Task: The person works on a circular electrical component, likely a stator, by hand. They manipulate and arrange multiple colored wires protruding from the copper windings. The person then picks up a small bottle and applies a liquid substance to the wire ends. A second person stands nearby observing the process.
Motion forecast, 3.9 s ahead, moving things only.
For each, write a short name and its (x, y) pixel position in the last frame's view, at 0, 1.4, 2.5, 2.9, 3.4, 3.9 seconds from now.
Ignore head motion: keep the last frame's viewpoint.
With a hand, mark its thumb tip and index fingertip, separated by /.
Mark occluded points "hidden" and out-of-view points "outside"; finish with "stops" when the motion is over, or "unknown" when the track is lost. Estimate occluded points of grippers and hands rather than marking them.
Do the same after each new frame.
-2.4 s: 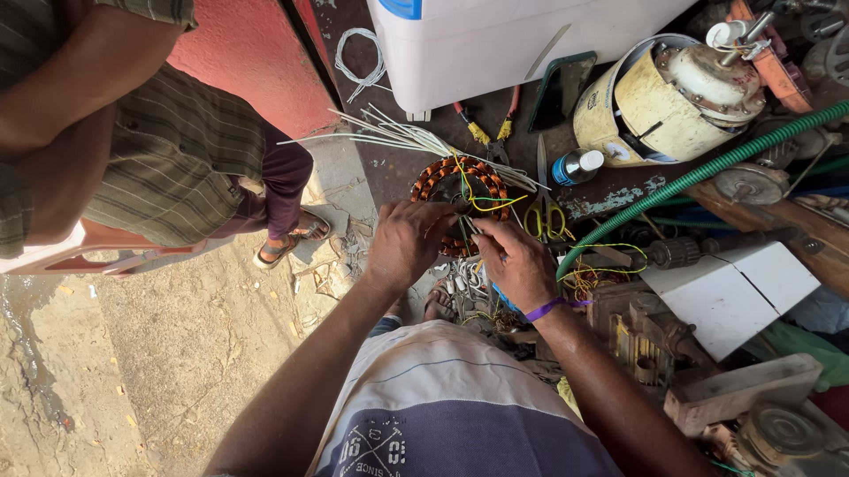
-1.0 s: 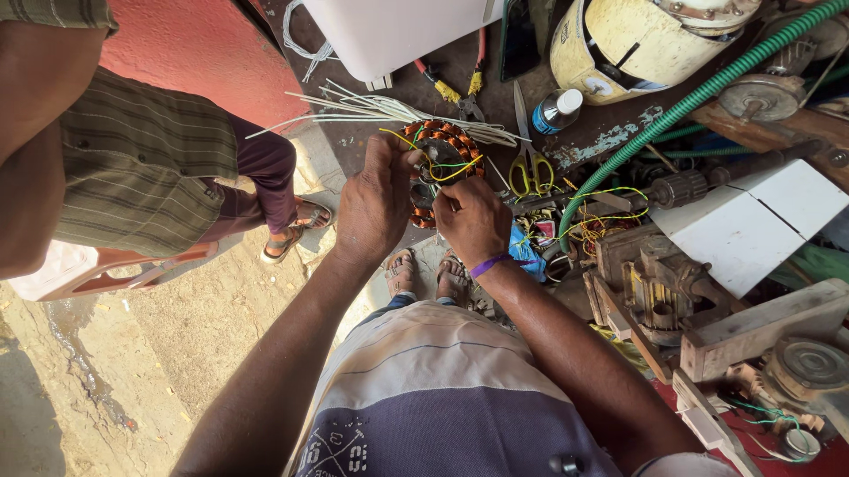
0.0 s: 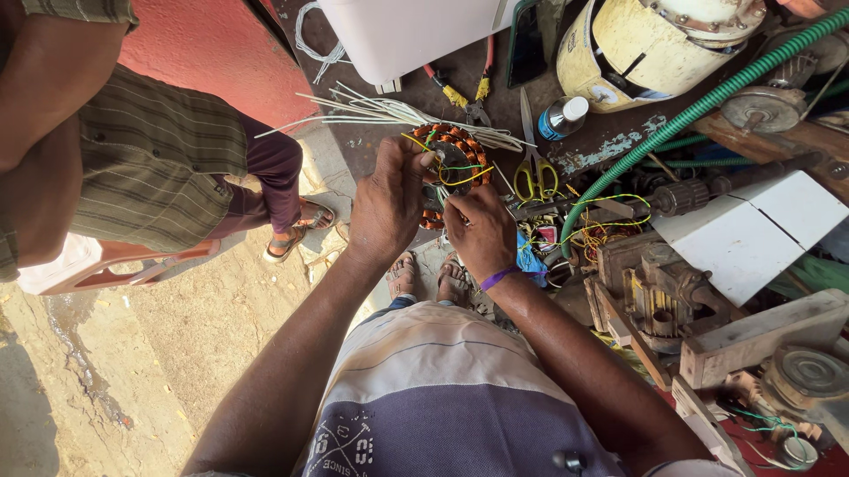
copper-wound stator with lead wires: (443, 175) (426, 190) (425, 178) (416, 171) (433, 177) (443, 185)
left hand: (425, 157)/(413, 152) (358, 220)/(359, 215) (370, 182)/(387, 185) (362, 186)/(379, 188) (387, 190)/(397, 188) (391, 216)/(388, 205)
right hand: (448, 207)/(452, 200) (480, 224)/(485, 202) (439, 212)/(482, 120) (444, 217)/(488, 132) (458, 212)/(478, 138) (496, 255)/(504, 231)

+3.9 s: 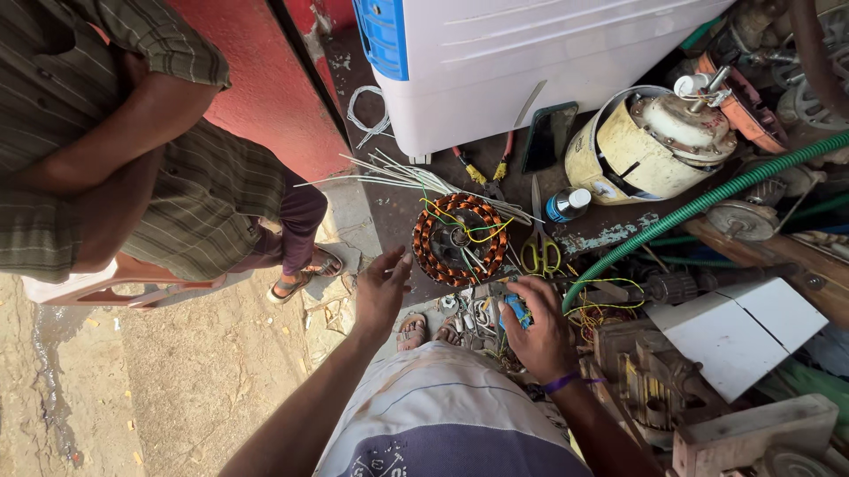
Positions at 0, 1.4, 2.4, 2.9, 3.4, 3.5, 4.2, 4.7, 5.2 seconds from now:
copper-wound stator with lead wires: (459, 238) (476, 243) stops
short white insulation sleeve: (475, 262) (475, 262) (540, 260) (531, 260) (512, 278) (511, 278) (513, 283) (512, 275) (504, 271)
left hand: (409, 259)/(405, 250) (470, 281)/(488, 264) (487, 275)/(490, 262) (488, 278)/(489, 262) (489, 290)/(492, 259) (487, 291)/(493, 255) (483, 290)/(508, 244) (478, 288)/(499, 238) (469, 286)/(491, 238)
right hand: (503, 306)/(512, 284) (538, 250)/(539, 259) (534, 269)/(558, 248) (525, 267)/(545, 250) (502, 279)/(512, 269) (499, 280)/(514, 267) (496, 280)/(518, 261) (503, 275)/(524, 259) (495, 271)/(518, 254)

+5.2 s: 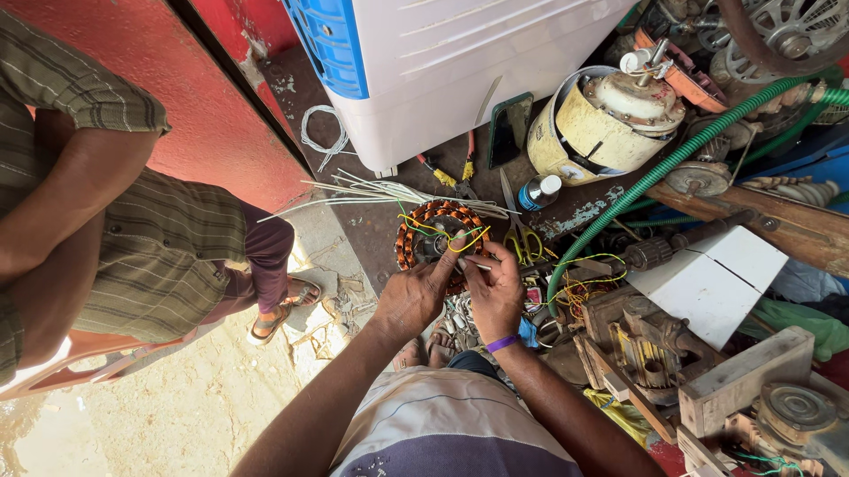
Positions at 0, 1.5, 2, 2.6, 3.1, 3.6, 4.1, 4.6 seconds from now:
left hand: (445, 285)/(456, 234) (442, 311)/(449, 297) (451, 284)/(446, 273) (446, 283)/(456, 285) (444, 277)/(455, 279) (448, 283)/(452, 269) (437, 292)/(442, 282) (434, 291)/(442, 277)
right hand: (467, 265)/(484, 245) (461, 268)/(481, 254) (460, 274)/(478, 266) (457, 270)/(476, 256) (456, 274)/(478, 245) (489, 293)/(494, 289) (453, 301)/(459, 296) (457, 300)/(462, 292)

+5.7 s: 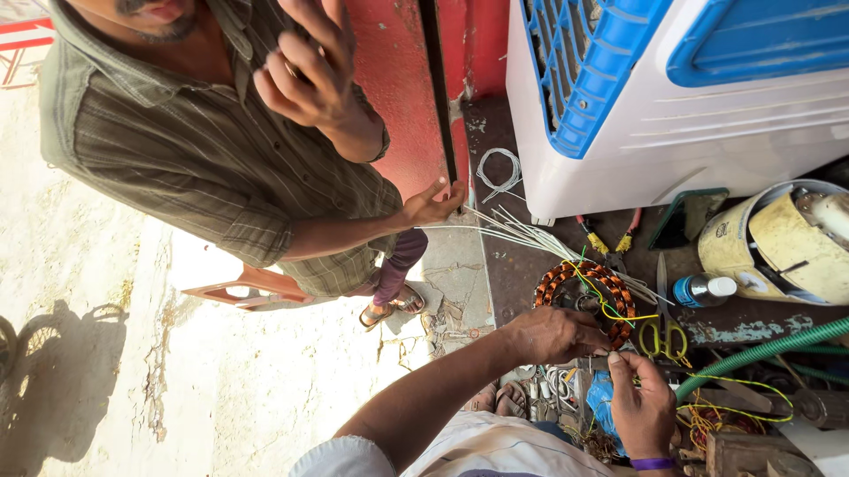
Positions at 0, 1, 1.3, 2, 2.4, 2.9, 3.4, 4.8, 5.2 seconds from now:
copper-wound stator with lead wires: (584, 306) (574, 295) (576, 293) (572, 304) (570, 307) (572, 309) (572, 307) (566, 311) (568, 314)
left hand: (591, 357)/(608, 347) (580, 339)/(590, 330) (581, 340)/(587, 330) (581, 360)/(592, 350) (577, 366)/(588, 360) (569, 371)/(581, 362) (569, 371)/(586, 365) (566, 371)/(579, 367) (562, 374)/(578, 368)
right hand: (613, 359)/(615, 361) (615, 359)/(600, 370) (562, 376)/(561, 373) (609, 396)/(607, 395) (612, 358)/(613, 358) (615, 359)/(611, 362) (608, 368)/(604, 368) (595, 368)/(595, 368) (592, 373)/(592, 373)

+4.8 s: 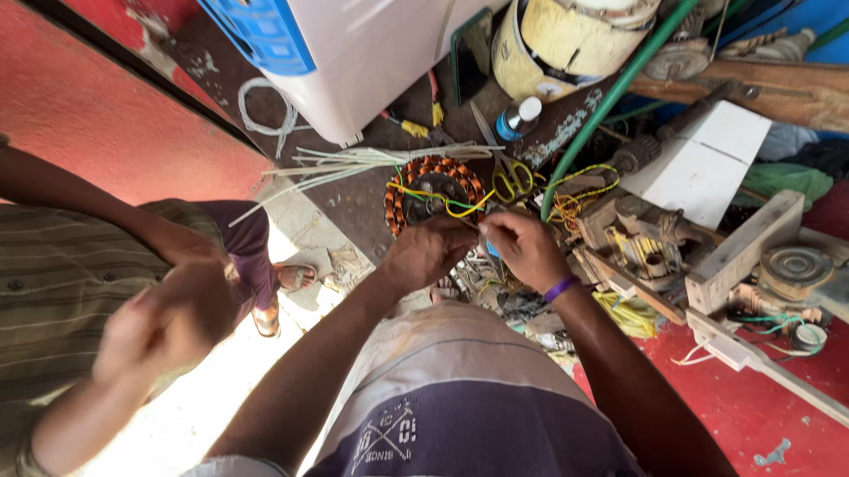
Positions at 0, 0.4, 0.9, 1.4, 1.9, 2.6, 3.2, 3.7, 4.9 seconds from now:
right hand: (486, 231)/(487, 230) (486, 237)/(487, 235) (481, 254)/(486, 245) (480, 230)/(486, 226) (484, 232)/(485, 236) (485, 251)/(482, 252) (479, 267)/(482, 256) (485, 248)/(486, 239) (485, 251)/(480, 266)

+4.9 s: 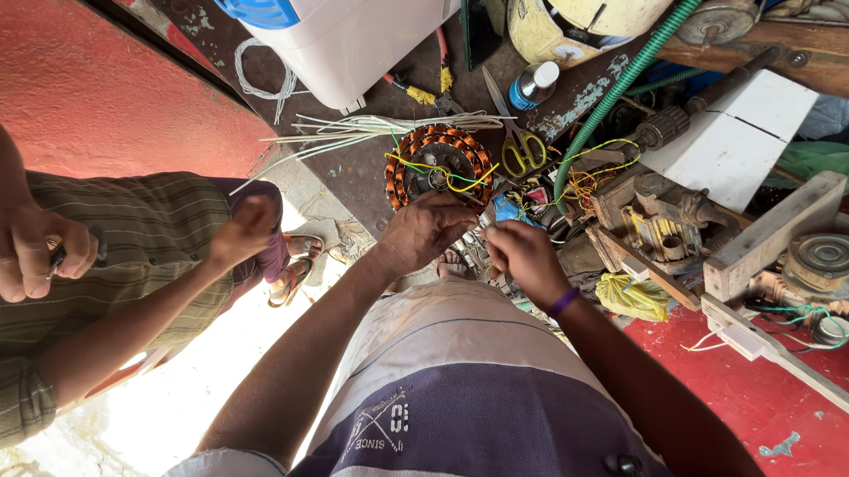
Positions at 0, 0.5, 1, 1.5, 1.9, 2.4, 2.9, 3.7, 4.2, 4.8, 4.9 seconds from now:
right hand: (489, 231)/(483, 246) (490, 237)/(488, 219) (487, 223)/(484, 238) (485, 236)/(493, 215) (491, 233)/(494, 228) (490, 239)/(494, 219) (497, 236)/(501, 222) (495, 241)/(499, 229) (493, 229)/(487, 240) (491, 231)/(488, 236) (492, 227)/(484, 242)

